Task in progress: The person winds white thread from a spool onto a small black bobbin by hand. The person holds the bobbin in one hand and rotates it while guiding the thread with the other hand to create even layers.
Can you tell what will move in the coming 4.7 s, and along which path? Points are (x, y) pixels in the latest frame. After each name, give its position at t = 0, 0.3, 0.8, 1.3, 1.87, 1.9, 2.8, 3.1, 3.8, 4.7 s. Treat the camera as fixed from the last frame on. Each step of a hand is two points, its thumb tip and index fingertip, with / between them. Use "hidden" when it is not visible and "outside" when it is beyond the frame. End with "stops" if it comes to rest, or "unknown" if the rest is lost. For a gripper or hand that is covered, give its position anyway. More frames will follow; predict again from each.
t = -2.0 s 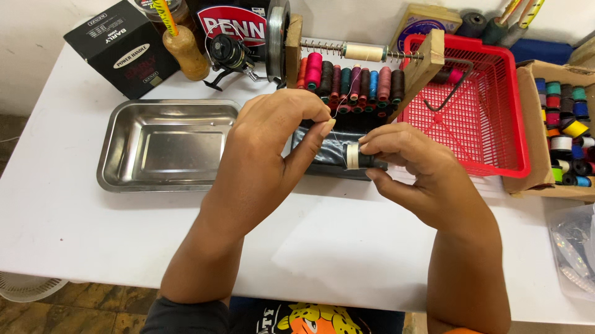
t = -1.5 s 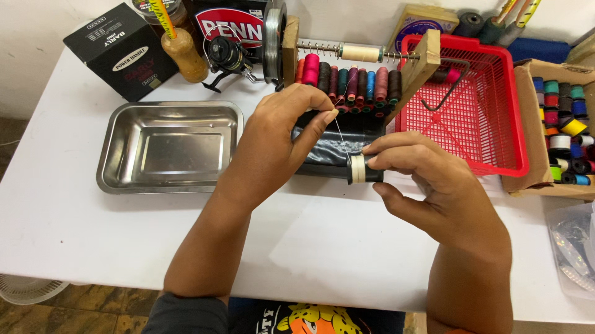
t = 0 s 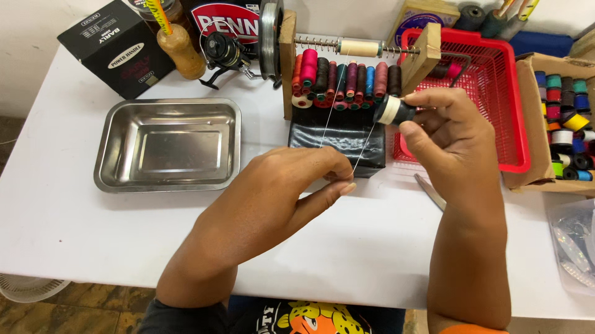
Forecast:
small black bobbin wound with white thread: (392, 110) (367, 128) (353, 150) (363, 161) (401, 116) (401, 114) (394, 111) (394, 112) (395, 108) (376, 121)
strand of white thread: (354, 169) (333, 149) (327, 123) (346, 128) (368, 123) (369, 123) (363, 126) (362, 126) (365, 125) (361, 120)
left hand: (348, 186)/(344, 184) (332, 156)/(329, 158) (318, 117)/(318, 116) (341, 117)/(339, 119) (365, 131)/(376, 117) (366, 132)/(376, 116) (366, 135)/(373, 116) (366, 135)/(373, 117) (367, 140)/(374, 124) (356, 124)/(355, 128)
right hand: (405, 124)/(411, 103) (377, 146)/(377, 121) (364, 164)/(362, 146) (374, 179)/(378, 156) (409, 134)/(425, 104) (408, 133)/(421, 102) (403, 126)/(406, 103) (404, 126)/(406, 99) (394, 128)/(408, 96) (382, 134)/(380, 110)

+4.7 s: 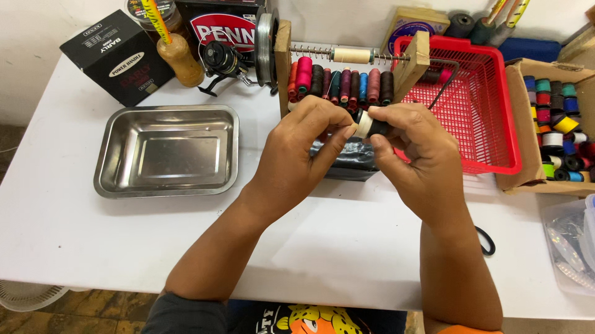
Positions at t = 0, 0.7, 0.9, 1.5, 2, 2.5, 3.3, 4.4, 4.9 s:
small black bobbin wound with white thread: (368, 124) (361, 135) (360, 133) (356, 137) (353, 138) (353, 133) (352, 133) (343, 136) (342, 137)
strand of white thread: (353, 123) (353, 122) (351, 120) (349, 118) (348, 118) (347, 116) (345, 120) (338, 105) hidden
left hand: (349, 128)/(348, 131) (348, 128)/(349, 131) (345, 127)/(346, 130) (343, 126)/(344, 127) (342, 124)/(343, 124) (341, 122)/(342, 123) (342, 125)/(340, 128) (331, 118)/(340, 99) (333, 119)/(342, 101)
right hand: (375, 137)/(372, 114) (367, 146)/(360, 124) (367, 148)/(364, 121) (362, 148)/(353, 125) (360, 149)/(350, 127) (360, 150)/(361, 114) (359, 149)/(362, 124) (351, 154)/(352, 125) (348, 149)/(338, 124)

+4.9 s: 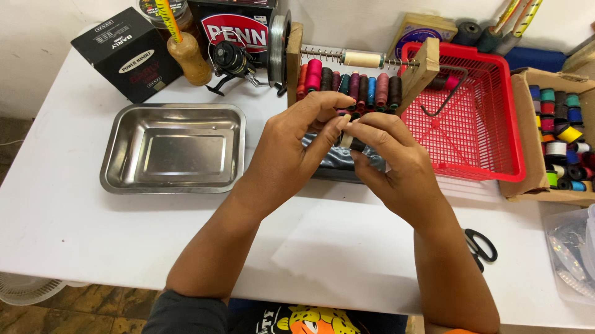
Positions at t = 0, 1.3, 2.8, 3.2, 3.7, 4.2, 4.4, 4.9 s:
right hand: (356, 151)/(347, 126) (350, 157)/(348, 134) (351, 152)/(347, 129) (352, 153)/(351, 130) (350, 156)/(354, 119) (346, 158)/(353, 138) (356, 151)/(363, 129) (353, 155)/(358, 134)

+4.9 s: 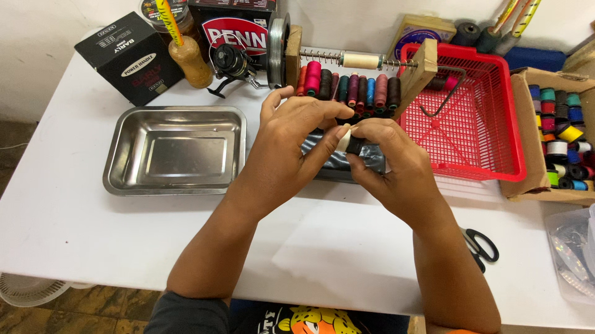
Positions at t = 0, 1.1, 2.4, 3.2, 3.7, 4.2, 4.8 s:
small black bobbin wound with white thread: (348, 141) (388, 196) (403, 116) (364, 182) (456, 140) (427, 108) (366, 145)
strand of white thread: hidden (361, 134) (358, 157) (338, 133) (374, 140) (360, 177) (330, 136)
left hand: (343, 129)/(349, 116) (347, 119)/(349, 121) (349, 169)/(349, 166) (332, 118)/(327, 121) (362, 143)/(356, 150) (356, 204)/(354, 191) (322, 150)/(322, 149)
right hand: (352, 155)/(356, 135) (399, 212)/(399, 182) (409, 127)/(418, 110) (373, 199)/(371, 171) (482, 160)/(481, 125) (440, 113)/(445, 100) (372, 159)/(373, 139)

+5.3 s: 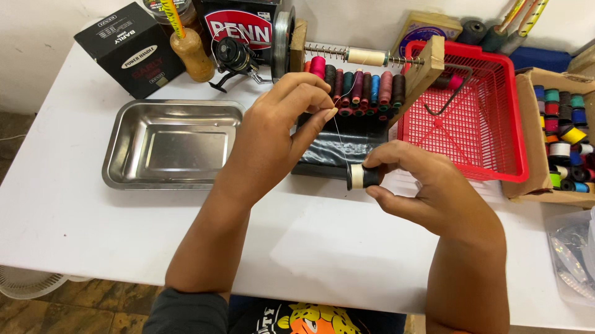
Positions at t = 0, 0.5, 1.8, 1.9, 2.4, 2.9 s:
small black bobbin wound with white thread: (363, 176) (426, 157) (381, 116) (380, 116) (384, 118) (385, 115)
strand of white thread: (337, 125) (376, 143) (377, 136) (379, 136) (385, 133) (384, 134)
left hand: (330, 110)/(328, 110) (365, 142)/(362, 148) (375, 155)/(381, 150) (376, 158)/(382, 151) (380, 167)/(386, 153) (377, 166)/(381, 144)
right hand: (369, 194)/(366, 166) (433, 180)/(456, 149) (372, 136)/(389, 84) (376, 138)/(382, 87) (372, 135)/(394, 122) (400, 134)/(388, 94)

